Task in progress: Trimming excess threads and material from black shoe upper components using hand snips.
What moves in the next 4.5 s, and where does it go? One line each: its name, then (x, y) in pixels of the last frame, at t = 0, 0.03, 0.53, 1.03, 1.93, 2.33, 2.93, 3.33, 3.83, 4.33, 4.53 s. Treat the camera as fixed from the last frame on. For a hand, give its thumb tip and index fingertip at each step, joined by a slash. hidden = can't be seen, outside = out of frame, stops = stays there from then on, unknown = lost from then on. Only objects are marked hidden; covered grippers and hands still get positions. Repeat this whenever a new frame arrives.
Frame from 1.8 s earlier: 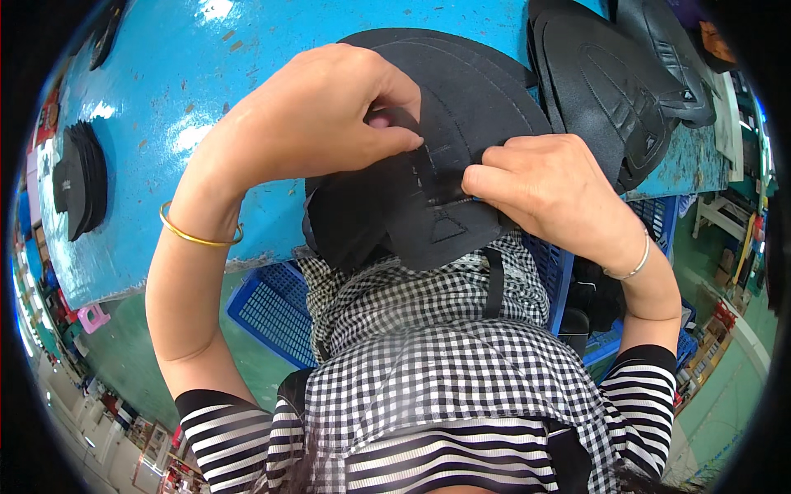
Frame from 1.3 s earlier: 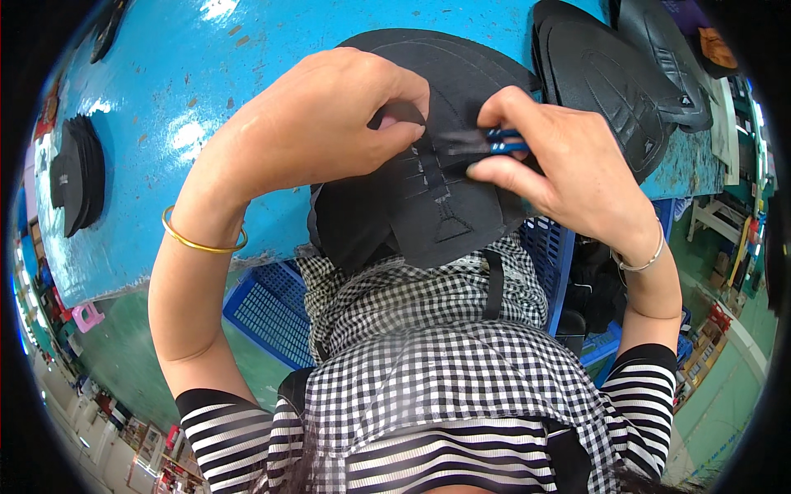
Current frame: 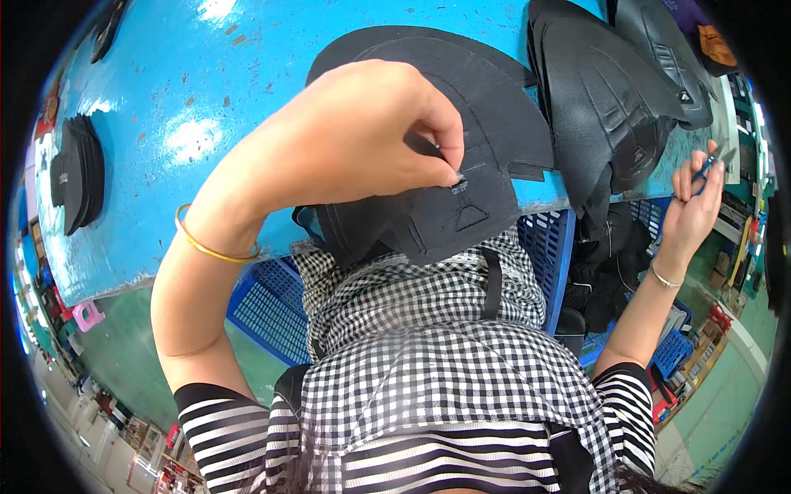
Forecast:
blue thread snips: (708, 165) (709, 165) (486, 181) (468, 148) (408, 209) (412, 221) (709, 154) (479, 183) (467, 143) (475, 122) (417, 203)
black tape strip: (423, 146) (426, 147) (425, 121) (425, 113) (271, 153) (286, 153) (414, 145) (416, 133) (407, 116) (384, 91) (302, 65)
black shoe upper: (451, 154) (453, 154) (454, 149) (454, 149) (430, 136) (438, 135) (585, 88) stops
black shoe upper: hidden hidden hidden hidden hidden hidden (445, 154) (439, 154) (439, 154) (439, 154) (419, 138)
left hand: (439, 165)/(433, 154) (442, 167)/(437, 155) (435, 138)/(422, 112) (428, 124)/(419, 108) (312, 8)/outside (340, 27)/(340, 22) (425, 171)/(422, 159) (419, 148)/(410, 126) (409, 131)/(407, 115) (401, 118)/(402, 106) (321, 79)/(322, 76)
right hand: (712, 161)/(696, 133) (713, 164)/(697, 138) (507, 180)/(514, 167) (489, 153)/(499, 137) (451, 190)/(451, 174) (447, 198)/(452, 174) (709, 150)/(688, 120) (503, 184)/(507, 172) (484, 148)/(489, 130) (465, 149)/(484, 123) (452, 195)/(448, 172)

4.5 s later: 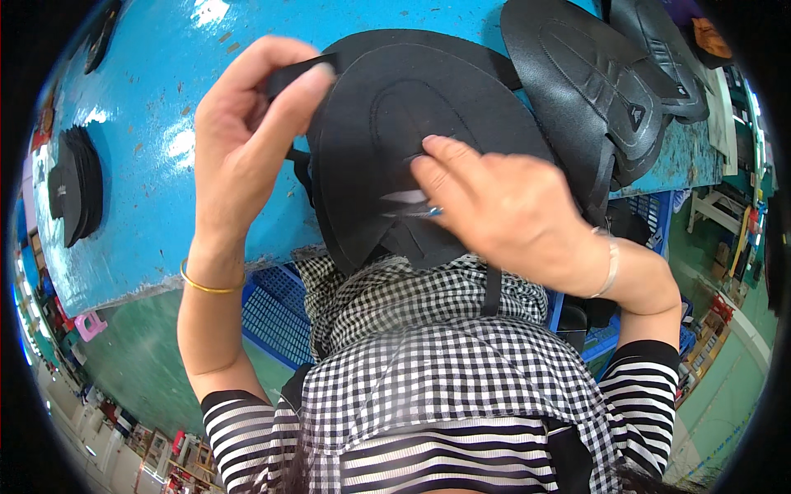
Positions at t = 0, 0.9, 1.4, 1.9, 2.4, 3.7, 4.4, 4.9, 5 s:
blue thread snips: (418, 206) (499, 139) (535, 110) (591, 68) (570, 299) (493, 305) (477, 266) (349, 48) (355, 60)
black tape strip: (300, 73) (305, 194) (317, 201) (291, 214) (358, 313) (368, 360) (287, 300) (256, 272) (245, 265)
stack of glossy black shoe uppers: (583, 111) (608, 88) (600, 81) (623, 68) (628, 74) stops
black shoe upper: (418, 142) (624, 83) (606, 76) (625, 63) hidden hidden hidden hidden hidden
left hand: (319, 86)/(321, 83) (330, 183)/(330, 184) (342, 188)/(339, 188) (327, 193)/(333, 184) (427, 314)/(415, 300) (397, 380)/(376, 314) (398, 280)/(403, 223) (230, 217)/(215, 191) (224, 215)/(211, 198)
right hand: (452, 197)/(447, 174) (693, 111)/(674, 91) (550, 123)/(546, 79) (596, 79)/(595, 44) (490, 298)/(488, 279) (436, 365)/(428, 301) (421, 276)/(411, 265) (361, 63)/(351, 37) outside

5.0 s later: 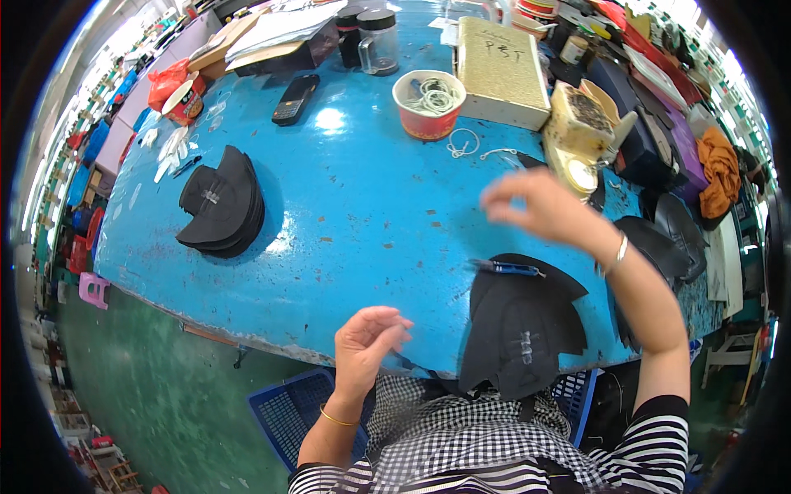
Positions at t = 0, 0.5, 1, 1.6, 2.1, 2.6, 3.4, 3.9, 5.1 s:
blue thread snips with dark blades: hidden hidden (462, 57) (473, 305) (508, 403) (508, 419) (504, 429) (506, 447) (511, 451)
black tape strip: (402, 364) (404, 352) (402, 354) (410, 410) (461, 403) (472, 406) (487, 409) (491, 419) (468, 429)
left hand: (399, 327)/(397, 312) (424, 344)/(427, 338) (417, 348)/(420, 343) (401, 393)/(388, 357) (454, 431)/(401, 409) (492, 425)/(426, 414) (487, 435)/(427, 426) (491, 464)/(445, 452) (490, 457)/(451, 469)
right hand: (497, 211)/(492, 202) (421, 81)/(432, 76) (471, 43)/(464, 46) (491, 305)/(496, 297) (514, 421)/(491, 387) (489, 447)/(503, 404) (486, 455)/(500, 413) (495, 453)/(508, 421) (507, 456)/(520, 428)

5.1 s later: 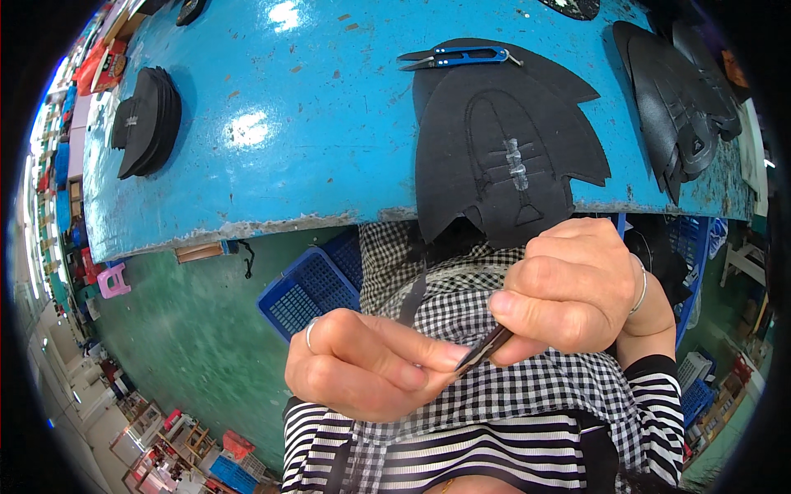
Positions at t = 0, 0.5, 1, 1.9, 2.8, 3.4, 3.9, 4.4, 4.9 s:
blue thread snips with dark blades: (487, 346) (507, 306) (465, 338) (441, 333) (467, 344) (472, 327) (486, 285) (424, 340) (426, 363)
black tape strip: (413, 300) (420, 282) (424, 287) (414, 292) (378, 313) (381, 305) (364, 303) (433, 263) (440, 270)
left hand: (457, 352)/(386, 373) (443, 361)/(373, 350) (416, 365)/(344, 311) (419, 369)/(336, 356) (411, 371)/(398, 283) (422, 360)/(408, 272) (390, 361)/(366, 271) (404, 360)/(356, 301) (446, 336)/(391, 313)
right hand: (485, 353)/(501, 301) (503, 332)/(517, 280) (465, 364)/(474, 292) (438, 355)/(453, 295) (472, 380)/(469, 315) (481, 364)/(475, 311) (470, 337)/(466, 266) (418, 381)/(420, 300) (426, 389)/(426, 316)

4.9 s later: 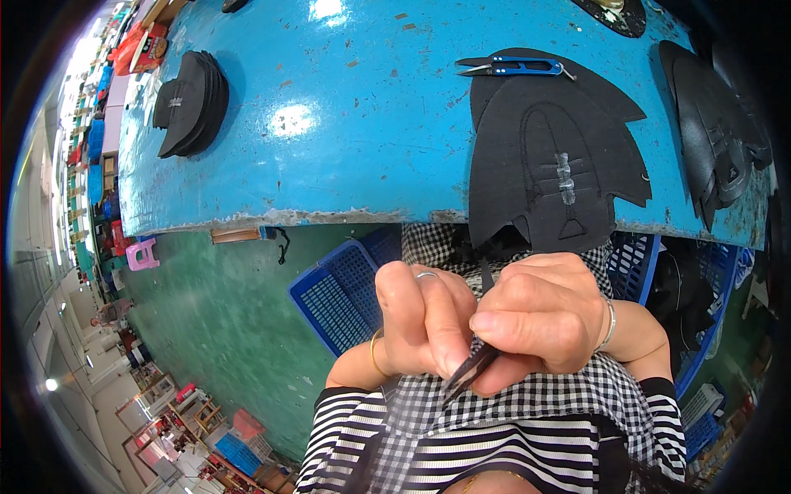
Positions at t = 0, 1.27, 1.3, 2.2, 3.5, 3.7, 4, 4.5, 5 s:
blue thread snips with dark blades: (475, 367) (488, 375) (489, 375) (503, 359) (482, 340) (473, 331) (485, 306) (508, 275) (492, 350)
black tape strip: (486, 277) hidden hidden (467, 297) (448, 306) (441, 306) (440, 306) (365, 308) (382, 328)
left hand: (485, 341)/(434, 314) (464, 385)/(418, 326) (467, 385)/(419, 327) (474, 377)/(401, 354) (447, 359)/(383, 335) (440, 347)/(375, 328) (425, 333)/(363, 292) (405, 336)/(383, 263) (433, 367)/(411, 283)
right hand: (470, 391)/(481, 322) (482, 388)/(489, 326) (481, 390)/(489, 327) (502, 378)/(524, 318) (489, 353)/(504, 306) (485, 337)/(506, 307) (493, 327)/(506, 278) (492, 316)/(502, 259) (501, 379)/(505, 319)

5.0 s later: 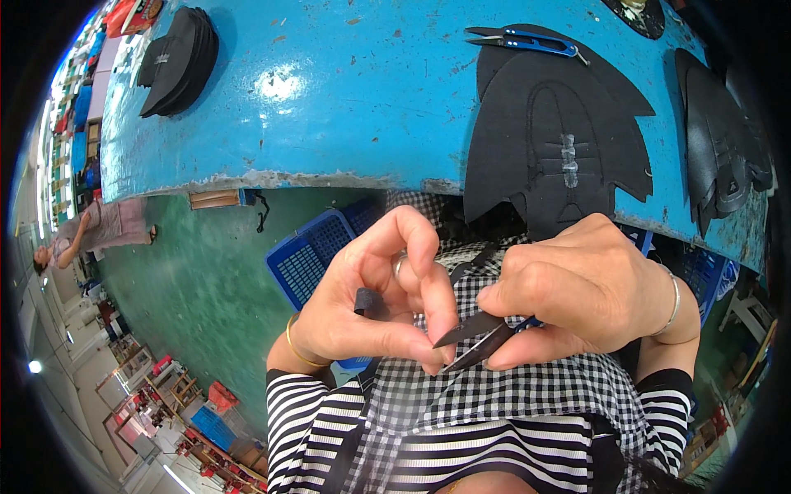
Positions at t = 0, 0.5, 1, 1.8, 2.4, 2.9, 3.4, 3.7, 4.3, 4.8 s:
blue thread snips with dark blades: (491, 335) (494, 329) (510, 280) (501, 290) (491, 295) (497, 300) (503, 354) (514, 355) (532, 246) (534, 223)
black tape strip: (370, 303) (368, 301) (361, 307) (400, 249) (403, 256) (403, 258) (357, 294) (358, 303) (347, 337) (382, 254)
left hand: (427, 351)/(405, 253) (440, 352)/(408, 263) (444, 349)/(409, 263) (464, 302)/(397, 335) (467, 312)/(395, 343) (463, 312)/(406, 341) (459, 347)/(415, 380) (439, 358)/(408, 393) (422, 299)/(351, 291) (435, 290)/(402, 217)
right hand: (498, 367)/(507, 301) (509, 360)/(518, 307) (516, 315)/(521, 266) (480, 342)/(490, 254) (495, 341)/(481, 290) (508, 332)/(495, 287) (524, 346)/(508, 346) (527, 384)/(506, 345) (529, 212)/(500, 246) (549, 194)/(509, 223)

